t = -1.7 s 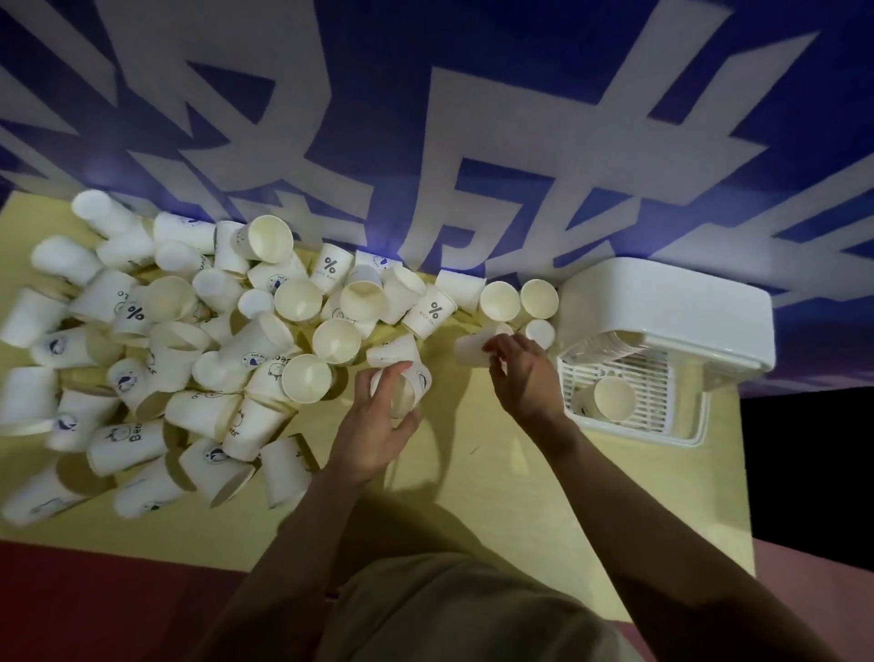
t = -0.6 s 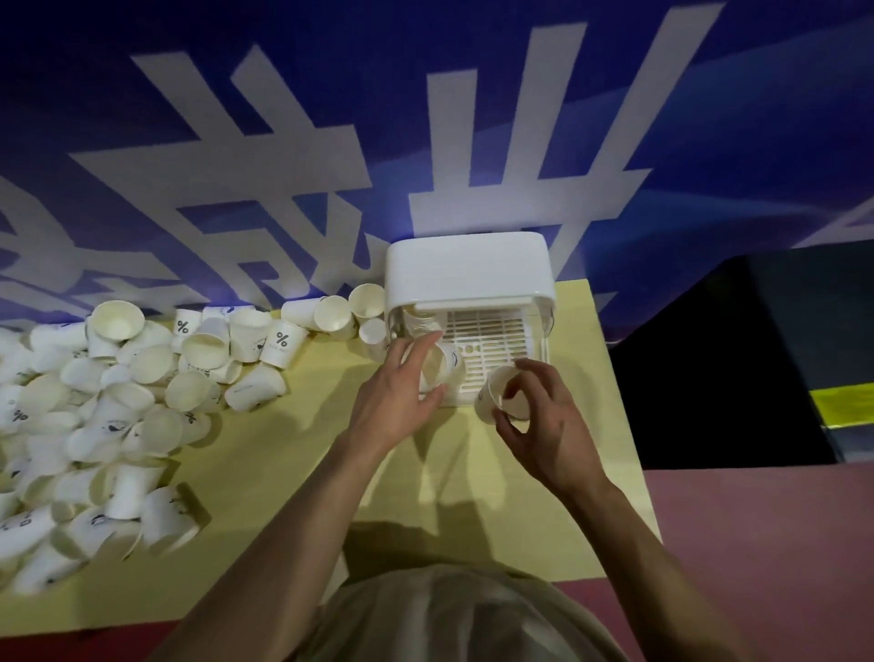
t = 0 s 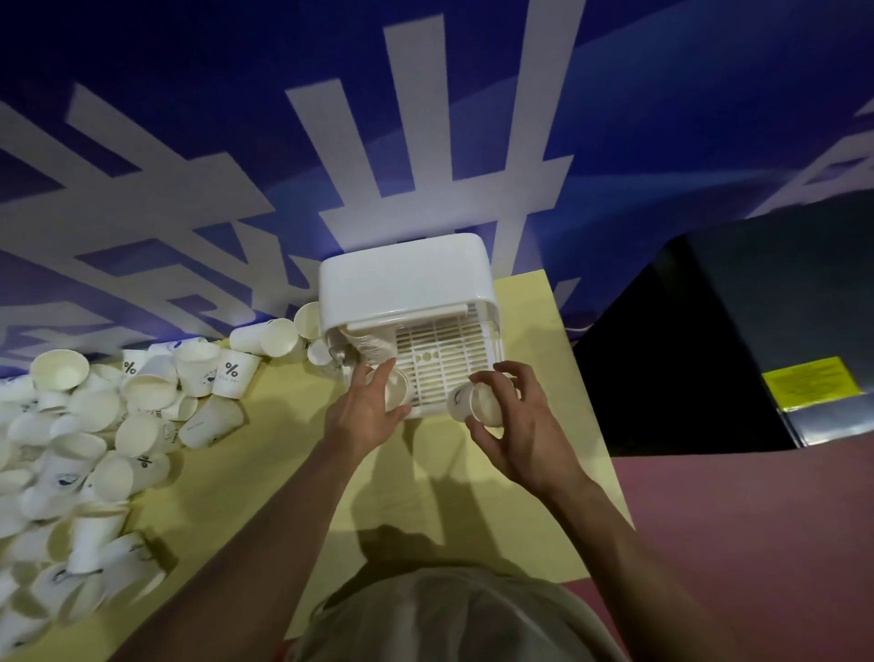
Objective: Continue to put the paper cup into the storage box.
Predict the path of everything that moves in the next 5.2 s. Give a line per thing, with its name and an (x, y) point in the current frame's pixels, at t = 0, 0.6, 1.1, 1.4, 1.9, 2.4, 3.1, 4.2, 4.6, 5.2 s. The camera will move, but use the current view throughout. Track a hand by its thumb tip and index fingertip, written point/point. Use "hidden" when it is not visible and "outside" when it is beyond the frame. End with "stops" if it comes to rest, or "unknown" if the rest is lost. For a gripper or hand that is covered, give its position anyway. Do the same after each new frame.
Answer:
white paper cup with blue logo: (393, 388) (370, 385) hidden hidden hidden hidden hidden hidden hidden hidden
white paper cup: (474, 403) (395, 378) (374, 385) (372, 385) (372, 385) (372, 385) (372, 385) (372, 385) (372, 385) hidden
white paper cup: (212, 422) (212, 422) (212, 422) (212, 422) (221, 416) (248, 419) (229, 420) (267, 435) (339, 406) (385, 381)
white paper cup: (279, 338) (279, 338) (279, 338) (279, 338) (279, 338) (279, 338) (274, 342) (279, 390) (374, 444) (469, 425)
left hand: (410, 405)/(390, 359) (379, 413)/(343, 374) (314, 456)/(285, 424) (290, 469)/(261, 438) (212, 452)/(183, 424) (223, 443)/(208, 405) (190, 441)/(167, 404) (230, 468)/(213, 412) (317, 442)/(301, 388) (393, 409)/(381, 360)
right hand: (472, 421)/(477, 380) (397, 392)/(391, 351) (377, 405)/(364, 370) (372, 415)/(366, 371) (309, 441)/(297, 403) (278, 448)/(266, 413) (269, 365)/(255, 319) (255, 419)/(263, 365) (357, 474)/(372, 412) (465, 449)/(472, 394)

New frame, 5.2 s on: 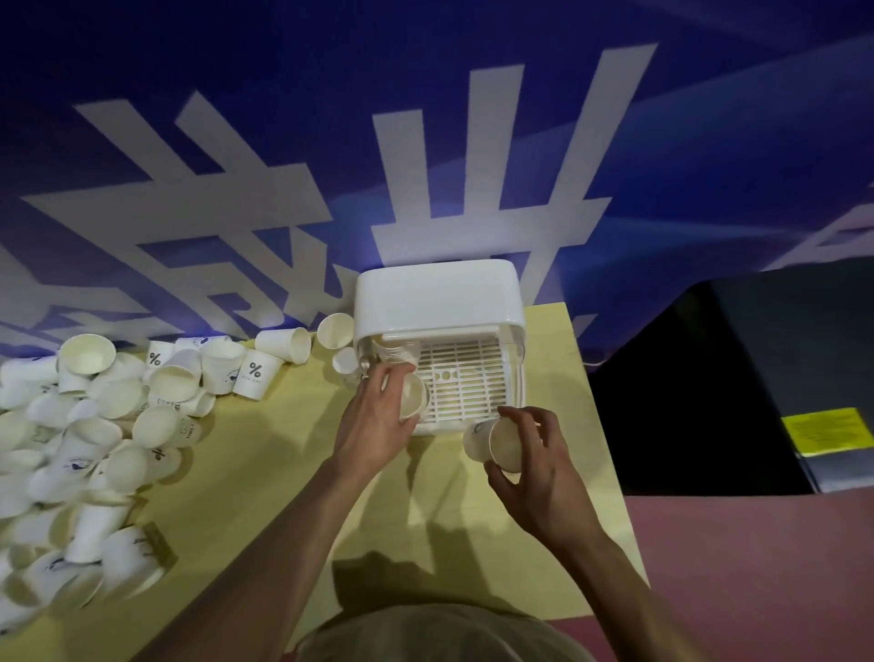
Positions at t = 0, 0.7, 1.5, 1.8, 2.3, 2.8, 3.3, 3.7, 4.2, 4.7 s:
white paper cup: (494, 442) (485, 393) (401, 397) stops
white paper cup with blue logo: (347, 363) (347, 363) (347, 363) (347, 363) (353, 364) (305, 409) (267, 452) (274, 437) (279, 401) (371, 392)
white paper cup: (336, 332) (336, 332) (336, 332) (336, 332) (336, 332) (336, 332) (324, 331) (316, 352) (333, 394) (444, 424)
left hand: (418, 421)/(411, 371) (415, 419)/(401, 371) (320, 434)/(304, 400) (337, 404)/(313, 368) (353, 380)/(348, 347) (305, 426)/(284, 409) (271, 477)/(245, 437) (283, 448)/(263, 422) (295, 413)/(263, 376) (379, 414)/(368, 362)
right hand: (491, 465)/(502, 411) (482, 411)/(490, 362) (396, 425)/(385, 373) (404, 424)/(400, 366) (415, 419)/(406, 366) (306, 384)/(299, 347) (317, 366)/(307, 321) (309, 364)/(300, 336) (327, 416)/(324, 360) (441, 455)/(443, 392)

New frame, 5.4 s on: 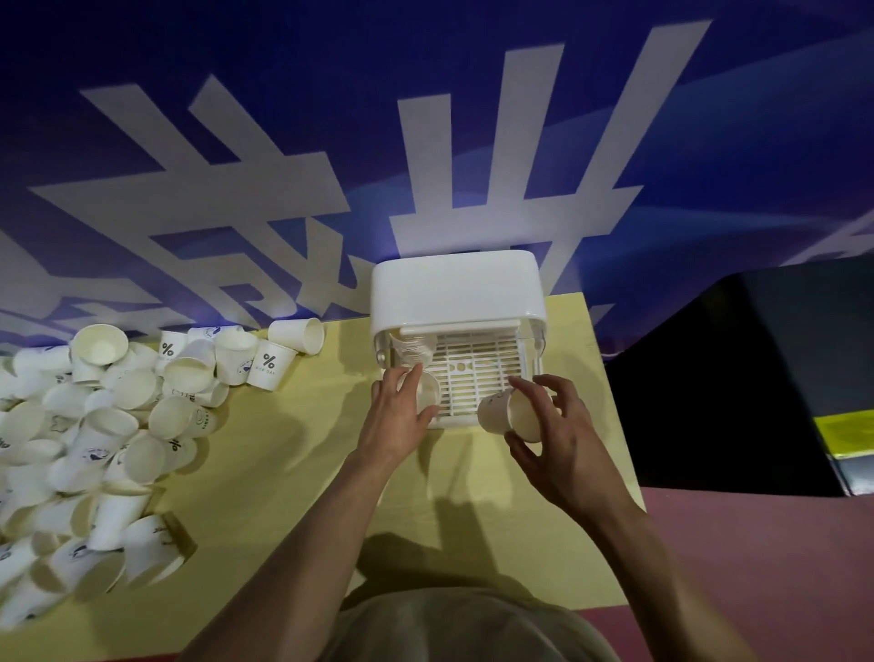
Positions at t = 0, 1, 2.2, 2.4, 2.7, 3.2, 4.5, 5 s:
white paper cup: (508, 412) (409, 387) (422, 385) (422, 385) (422, 385) (422, 385) (422, 385) hidden
white paper cup with percent sign: (269, 364) (269, 364) (269, 364) (272, 358) (284, 358) (276, 383) (369, 392) (415, 383)
white paper cup with dark print: (296, 336) (296, 336) (296, 336) (296, 336) (296, 336) (303, 332) (450, 423) (514, 420)
left hand: (436, 406)/(415, 364) (369, 434)/(353, 394) (267, 399)/(250, 365) (273, 391)/(256, 354) (288, 377)/(269, 355) (271, 398)/(258, 365) (387, 417)/(352, 362) (427, 407)/(410, 355)
right hand: (511, 438)/(516, 381) (406, 413)/(404, 360) (311, 406)/(309, 361) (306, 384)/(309, 343) (299, 360)/(309, 321) (300, 362)/(299, 312) (444, 446)/(454, 393) (511, 445)/(534, 391)

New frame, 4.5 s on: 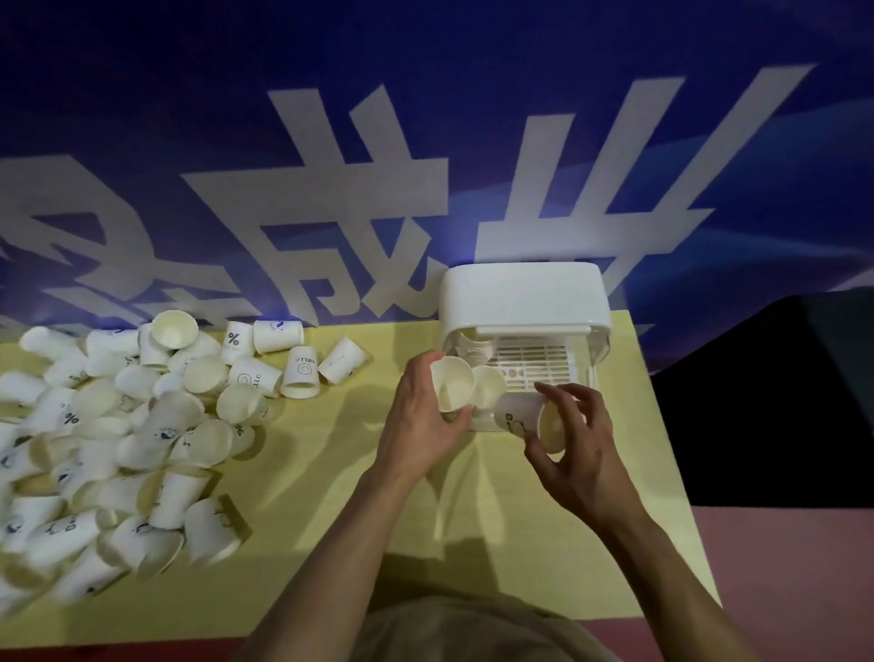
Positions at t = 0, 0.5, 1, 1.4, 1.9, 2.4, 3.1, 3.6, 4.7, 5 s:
white paper cup with percent sign: (452, 384) (489, 380) (488, 386) (477, 386) hidden hidden hidden hidden hidden hidden
white paper cup with dark print: (529, 418) (591, 417) (569, 393) (502, 379) (483, 386) (483, 382) (483, 382) (483, 382) hidden hidden
white paper cup with blue logo: (343, 360) (343, 360) (343, 360) (343, 360) (343, 360) (384, 394) (330, 424) (276, 426) (477, 382) (477, 383)
white paper cup with smiley: (300, 373) (300, 373) (300, 373) (300, 373) (300, 373) (300, 373) (300, 373) (325, 368) (549, 385) (552, 373)
left hand: (471, 407)/(441, 353) (500, 403)/(487, 352) (502, 409)/(482, 359) (474, 419)/(458, 372) (420, 436)/(402, 398) (392, 407)/(376, 359) (299, 422)/(270, 379) (232, 428)/(202, 386) (492, 401)/(481, 349) (510, 398)/(499, 350)
right hand: (528, 437)/(541, 387) (594, 439)/(617, 389) (572, 409)/(588, 362) (501, 401)/(505, 352) (476, 409)/(479, 363) (461, 420)/(464, 384) (326, 388)/(329, 350) (295, 409)/(300, 380) (542, 408)/(574, 357) (561, 393)/(584, 339)

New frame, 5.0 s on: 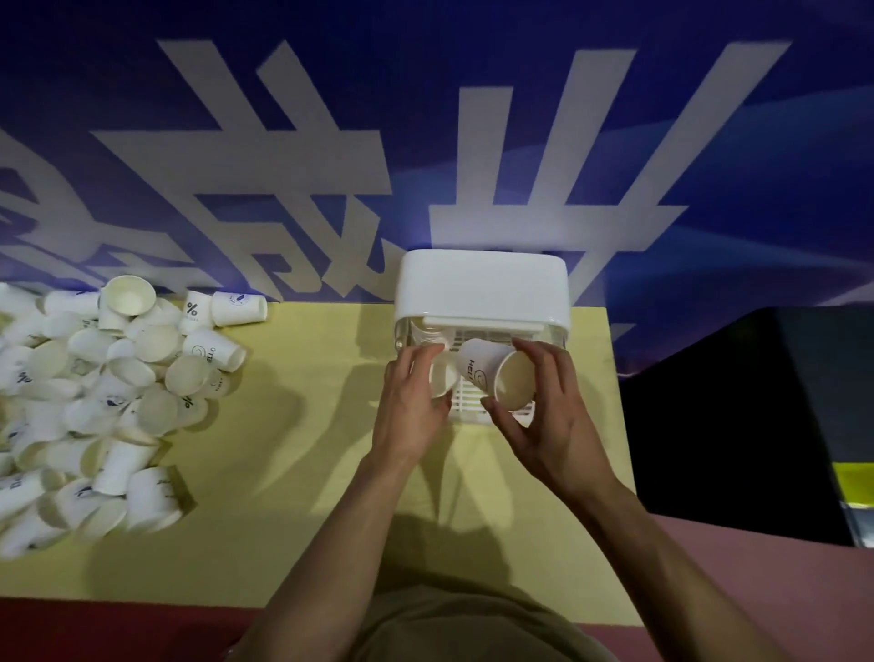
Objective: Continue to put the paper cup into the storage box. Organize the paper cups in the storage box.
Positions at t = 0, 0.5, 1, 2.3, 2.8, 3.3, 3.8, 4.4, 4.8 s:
white paper cup with smiley: (496, 371) (456, 377) (445, 378) hidden hidden hidden hidden hidden hidden
stack of white paper cups: (433, 381) (433, 381) (440, 383) (482, 343) (476, 338) stops
left hand: (452, 394)/(443, 343) (436, 408)/(418, 350) (425, 415)/(415, 362) (484, 381)/(477, 337) (470, 407)/(457, 353) (334, 453)/(324, 423) (149, 513)/(136, 492) (154, 522)/(142, 491) (127, 517)/(113, 484)
right hand: (488, 396)/(519, 341) (447, 397)/(465, 349) (433, 405)/(444, 349) (494, 374)/(498, 349) (496, 396)/(510, 352) (372, 463)/(372, 416) (178, 470)/(188, 424) (154, 443)/(127, 386) (136, 447)/(132, 392)

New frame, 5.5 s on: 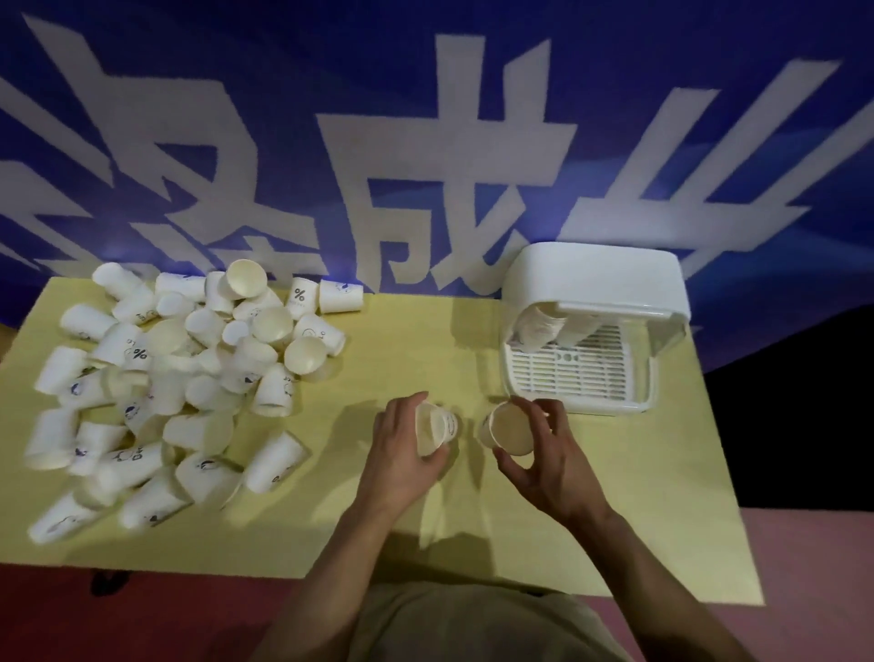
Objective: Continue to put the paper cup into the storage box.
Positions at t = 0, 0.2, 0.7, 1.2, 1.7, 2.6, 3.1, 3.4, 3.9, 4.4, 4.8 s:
white paper cup with line drawing: (434, 427) (515, 397) (587, 369) (577, 376) hidden hidden hidden hidden hidden hidden hidden
white paper cup with dark print: (306, 356) (306, 356) (306, 356) (306, 356) (306, 356) (306, 356) (306, 356) (306, 356) (306, 356) (327, 372) (426, 399)
white paper cup with black lettering: (508, 429) (586, 428) (684, 404) (672, 391) (606, 367) (581, 376) stops
white paper cup with cartoon print: (275, 463) (275, 463) (275, 463) (275, 463) (275, 463) (275, 463) (289, 452) (297, 451) (292, 455) (295, 452) (363, 422)
left hand: (443, 448)/(424, 393) (529, 421)/(518, 367) (614, 388)/(591, 342) (606, 392)/(574, 348) (585, 403)/(560, 364) (413, 452)/(381, 418) (292, 473)/(269, 431) (293, 472)/(273, 440) (289, 475)/(251, 433) (292, 468)/(258, 431) (363, 434)/(343, 388)
right hand: (496, 451)/(515, 399) (584, 449)/(605, 403) (691, 422)/(709, 373) (681, 410)/(693, 364) (613, 384)/(610, 337) (501, 417)/(499, 377) (395, 443)/(390, 404) (364, 424)/(360, 385) (304, 390)/(290, 334) (317, 389)/(307, 349) (418, 420)/(413, 376)

